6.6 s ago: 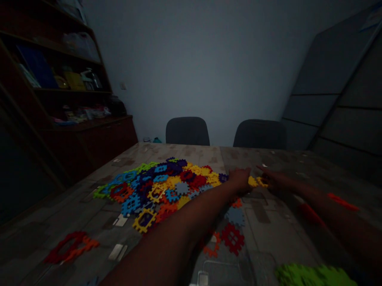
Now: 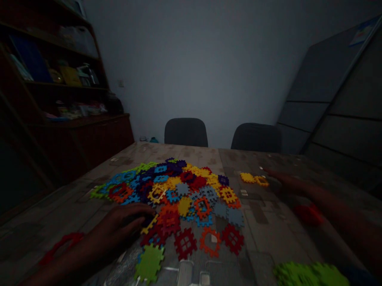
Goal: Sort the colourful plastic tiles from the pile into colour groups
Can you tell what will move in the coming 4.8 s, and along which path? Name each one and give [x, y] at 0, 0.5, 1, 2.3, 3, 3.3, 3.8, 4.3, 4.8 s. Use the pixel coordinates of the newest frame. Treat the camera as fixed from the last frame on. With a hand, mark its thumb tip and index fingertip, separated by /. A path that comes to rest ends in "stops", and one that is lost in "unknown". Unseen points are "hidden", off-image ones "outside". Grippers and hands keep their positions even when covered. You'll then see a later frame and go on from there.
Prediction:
red window tile: [185, 243] [185, 243] [185, 243] [185, 243] [185, 243] [185, 243] [199, 260] [195, 262] [196, 265]
red toothed tile: [155, 238] [155, 238] [155, 238] [155, 238] [155, 238] [155, 238] [155, 238] [155, 238] [158, 260]
left hand: [146, 217]/[155, 217] [144, 218]/[153, 216] [141, 215]/[151, 204] [149, 236]/[167, 222] [132, 205]/[148, 191] [139, 211]/[151, 195] [140, 221]/[150, 224] outside/[173, 239] [159, 273]/[178, 235]
right hand: [268, 185]/[263, 177] [255, 180]/[252, 175] [249, 179]/[246, 171] outside/[182, 260] outside/[186, 261] [191, 284]/[184, 258] [210, 261]/[206, 233] [201, 273]/[199, 240] [204, 275]/[198, 237]

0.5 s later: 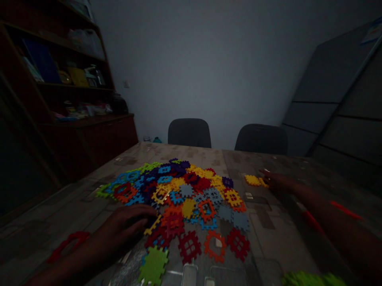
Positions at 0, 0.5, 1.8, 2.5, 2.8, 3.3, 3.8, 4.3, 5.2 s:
red window tile: [189, 247] [189, 247] [189, 247] [189, 247] [189, 247] [203, 264] [199, 267] [200, 269] [213, 259]
red toothed tile: [159, 239] [159, 239] [159, 239] [159, 239] [159, 239] [159, 239] [159, 239] [163, 263] [153, 253]
left hand: [148, 220]/[157, 218] [145, 216]/[156, 205] [154, 239]/[172, 224] [137, 205]/[152, 191] [143, 211]/[155, 196] [145, 222]/[155, 226] outside/[178, 242] [163, 276]/[182, 238] [158, 262]/[175, 220]
right hand: [260, 182]/[257, 177] [254, 182]/[251, 173] outside/[186, 264] outside/[190, 265] outside/[188, 262] [215, 266]/[210, 236] [206, 278]/[204, 244] [208, 281]/[203, 241] [219, 267]/[220, 223]

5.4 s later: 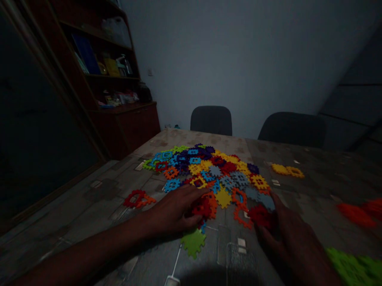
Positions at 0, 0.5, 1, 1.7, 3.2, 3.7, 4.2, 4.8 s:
red window tile: [260, 216] [262, 219] [260, 225] [259, 233] [223, 250] [258, 241] [257, 241] [258, 244]
red window tile: hidden [265, 221] [262, 226] [262, 234] [257, 237] [260, 242] [259, 243] [260, 246]
red toothed tile: [201, 208] [202, 208] [198, 199] [207, 209] [196, 214] [199, 215] [198, 215] [189, 210]
left hand: [199, 217]/[213, 191] [199, 216]/[212, 194] [196, 204]/[206, 183] [203, 218]/[214, 192] [199, 220]/[191, 211] [202, 222]/[193, 210] [203, 228]/[196, 209] [184, 218]/[185, 211]
right hand: [261, 221]/[270, 190] [264, 223]/[271, 197] [263, 235]/[262, 200] [264, 240]/[263, 205] [231, 257]/[225, 218] [272, 244]/[259, 205] [271, 248]/[251, 210] [271, 251]/[249, 212]

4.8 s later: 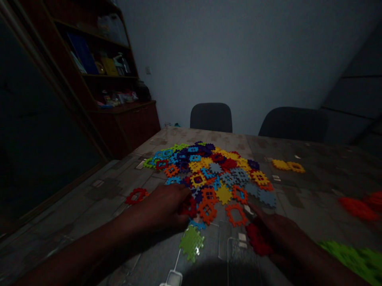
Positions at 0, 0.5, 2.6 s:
red toothed tile: [189, 207] [253, 234] hidden
left hand: [185, 215]/[185, 208] [256, 253]/[258, 223] [194, 204]/[194, 190]
right hand: [272, 245]/[249, 207] [289, 252]/[268, 202] unknown

